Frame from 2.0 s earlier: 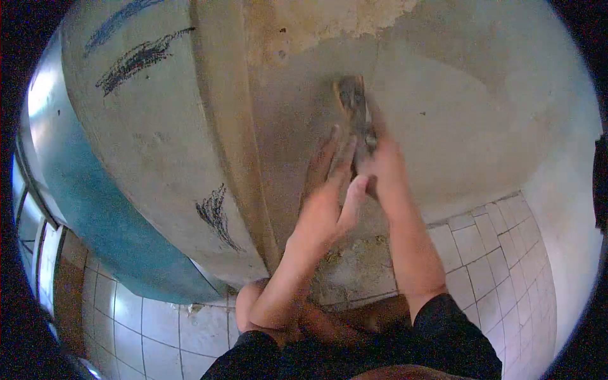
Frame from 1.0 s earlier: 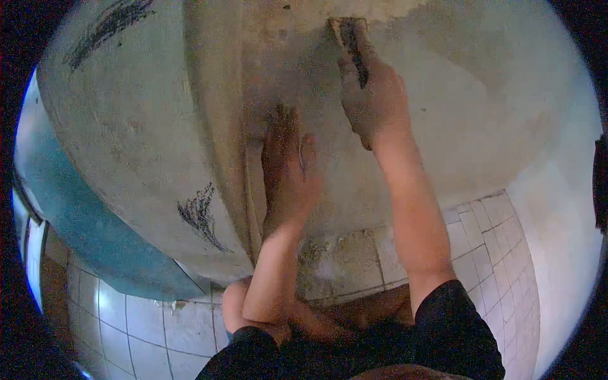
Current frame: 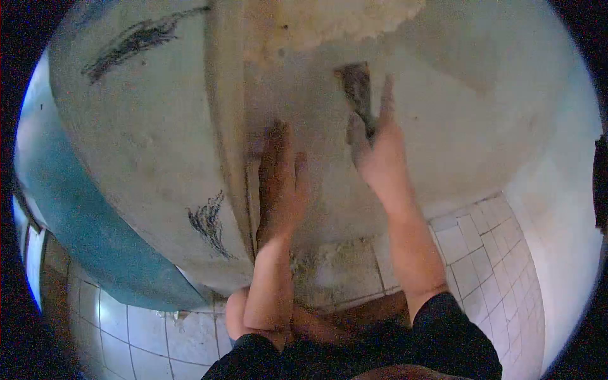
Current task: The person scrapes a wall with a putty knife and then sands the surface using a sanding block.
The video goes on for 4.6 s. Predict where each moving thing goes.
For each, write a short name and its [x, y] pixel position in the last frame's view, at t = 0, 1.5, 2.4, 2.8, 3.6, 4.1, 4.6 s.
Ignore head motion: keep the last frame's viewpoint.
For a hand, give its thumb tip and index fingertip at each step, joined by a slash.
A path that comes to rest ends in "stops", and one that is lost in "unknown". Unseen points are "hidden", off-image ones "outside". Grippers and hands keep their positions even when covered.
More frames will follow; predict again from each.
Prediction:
putty knife with orange and black handle: [361, 103] [344, 79] [349, 70] [338, 77] [340, 72] [384, 242] [380, 252]
left hand: [300, 155]/[289, 128] [296, 160]/[281, 132] [295, 154]/[280, 126] [293, 156]/[279, 128] [296, 157]/[284, 130] [294, 154]/[282, 129] [387, 235]/[386, 224]
right hand: [360, 112]/[372, 75] [339, 82]/[344, 55] [340, 77]/[345, 67] [331, 85]/[334, 66] [332, 78]/[335, 65] [381, 247]/[382, 236] [380, 265]/[385, 247]

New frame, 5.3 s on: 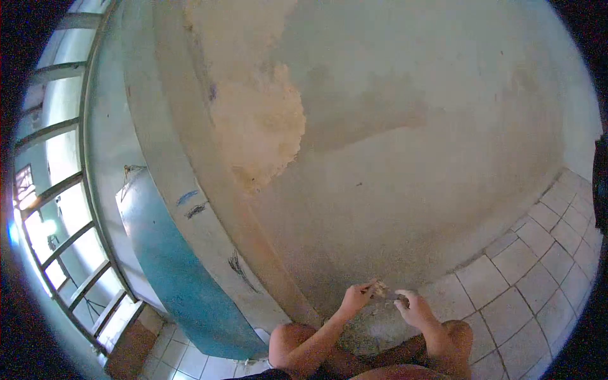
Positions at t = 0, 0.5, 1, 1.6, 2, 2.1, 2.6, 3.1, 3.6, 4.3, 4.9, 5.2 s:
putty knife with orange and black handle: [390, 294] [384, 294] [381, 290] [338, 230] [305, 194] [307, 198] [302, 192] [298, 186] [305, 197] [292, 182] [300, 192] [297, 191]
left hand: [375, 289]/[375, 283] [361, 280]/[361, 278] [358, 268]/[360, 264] [332, 215]/[328, 203] [311, 192]/[292, 176] [312, 193]/[293, 178] [305, 186]/[293, 176] [303, 181]/[292, 173] [311, 190]/[295, 178] [290, 178]/[288, 168] [285, 172]/[291, 167] [298, 188]/[288, 176]
right hand: [396, 303]/[400, 292] [394, 303]/[399, 297] [388, 308]/[395, 307] [337, 242]/[342, 233] [299, 206]/[303, 196] [302, 206]/[306, 194] [303, 204]/[304, 193] [300, 201]/[303, 194] [303, 205]/[305, 192] [295, 194]/[301, 191] [293, 183]/[299, 181] [296, 197]/[298, 190]

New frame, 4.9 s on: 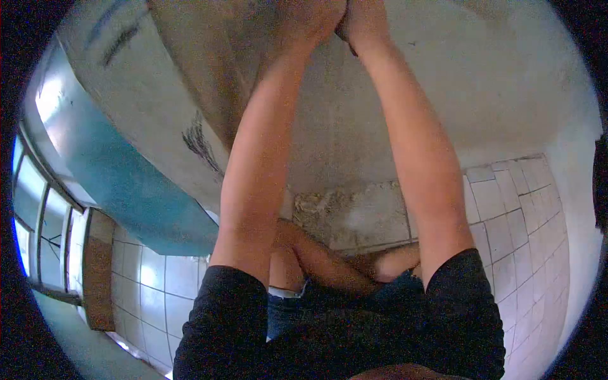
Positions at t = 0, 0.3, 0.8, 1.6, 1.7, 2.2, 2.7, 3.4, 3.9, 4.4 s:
putty knife with orange and black handle: [343, 19] [339, 16] [336, 10] outside [368, 31] [373, 193] [358, 194] [378, 172] [349, 35] [297, 23]
left hand: outside [357, 9]/outside outside outside [361, 7]/[351, 7] [355, 175]/[346, 177] [338, 175]/[334, 172] [363, 169]/[365, 158] [289, 80]/[272, 60] [299, 91]/[274, 62]
right hand: [332, 1]/[337, 3] [332, 24]/[334, 15] [329, 20]/[332, 8] outside [352, 35]/[354, 18] [371, 203]/[373, 186] [360, 210]/[366, 205] [374, 181]/[378, 159] [343, 43]/[340, 16] [290, 28]/[286, 7]

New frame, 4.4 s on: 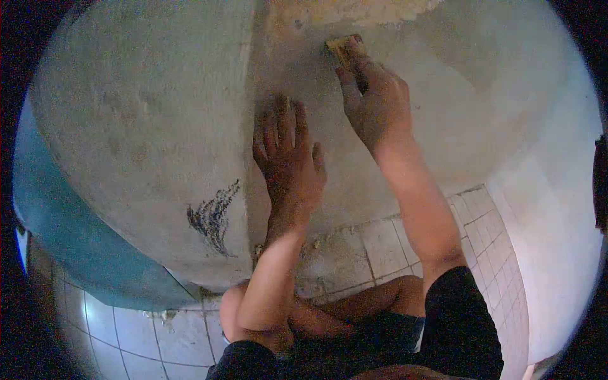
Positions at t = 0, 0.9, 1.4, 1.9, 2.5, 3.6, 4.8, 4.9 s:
putty knife with orange and black handle: [354, 70] [354, 63] [344, 55] [341, 63] [369, 180] [408, 246] [405, 252] [407, 254]
left hand: [316, 145]/[299, 105] [316, 149]/[298, 113] [313, 145]/[298, 109] [312, 149]/[296, 110] [305, 148]/[296, 113] [365, 262]/[365, 254] [388, 259]/[378, 265] [390, 262]/[378, 269]
right hand: [344, 73]/[347, 46] [343, 69]/[347, 45] [332, 63]/[338, 38] [327, 68]/[331, 45] [358, 182]/[364, 169] [398, 242]/[400, 239] [429, 345]/[443, 348] [424, 348]/[437, 351]

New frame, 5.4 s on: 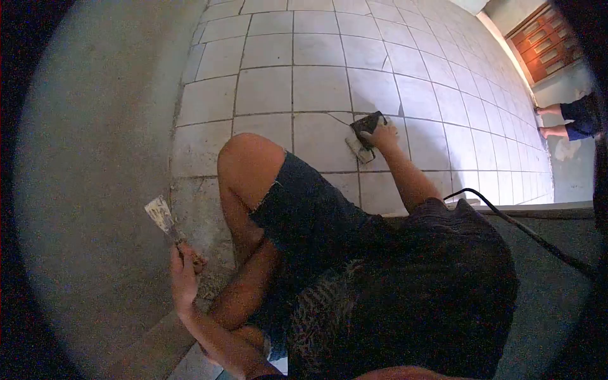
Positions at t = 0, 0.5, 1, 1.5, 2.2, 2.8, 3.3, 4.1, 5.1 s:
putty knife with orange and black handle: [173, 233] [177, 237] [201, 237] [328, 219] hidden hidden [314, 238] [314, 238] hidden
black sandpaper sheet: [368, 128] [372, 114] [341, 86] [259, 92] [83, 314] [138, 289] [140, 280] [148, 254] [123, 340]
left hand: [188, 253]/[196, 258] [186, 249]/[191, 249] [209, 258]/[207, 248] [312, 252]/[315, 234] [115, 316]/[108, 317] [138, 277]/[142, 269] [140, 274]/[148, 270] [134, 274]/[139, 260] [117, 323]/[113, 307]
right hand: [363, 135]/[383, 118] [389, 119]/[386, 108] [359, 78]/[357, 75] [293, 76]/[291, 75] [96, 252]/[92, 238] [156, 275]/[148, 259] [152, 267]/[153, 253] [139, 246]/[137, 259] [111, 308]/[125, 315]

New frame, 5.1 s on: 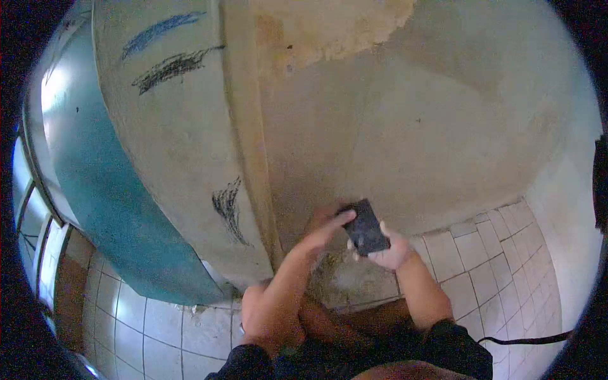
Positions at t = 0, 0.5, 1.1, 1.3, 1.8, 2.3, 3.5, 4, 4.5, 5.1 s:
black sandpaper sheet: [365, 228] [361, 114] [354, 88] [357, 50] [357, 66] [351, 113] [350, 143] [364, 174] [342, 193] [350, 194]
left hand: [354, 214]/[353, 207] [324, 161]/[311, 146] [311, 179]/[293, 157] [311, 178]/[294, 156] [320, 176]/[292, 156] [316, 180]/[297, 158] [311, 182]/[302, 163] [354, 215]/[357, 199] [337, 203]/[324, 183] [342, 206]/[340, 206]
right hand: [384, 221]/[354, 222] [349, 135]/[354, 102] [339, 99]/[344, 75] [343, 82]/[355, 57] [349, 78]/[359, 49] [345, 112]/[352, 84] [356, 152]/[364, 129] [354, 195]/[364, 178] [346, 212]/[351, 185] [329, 220]/[352, 176]

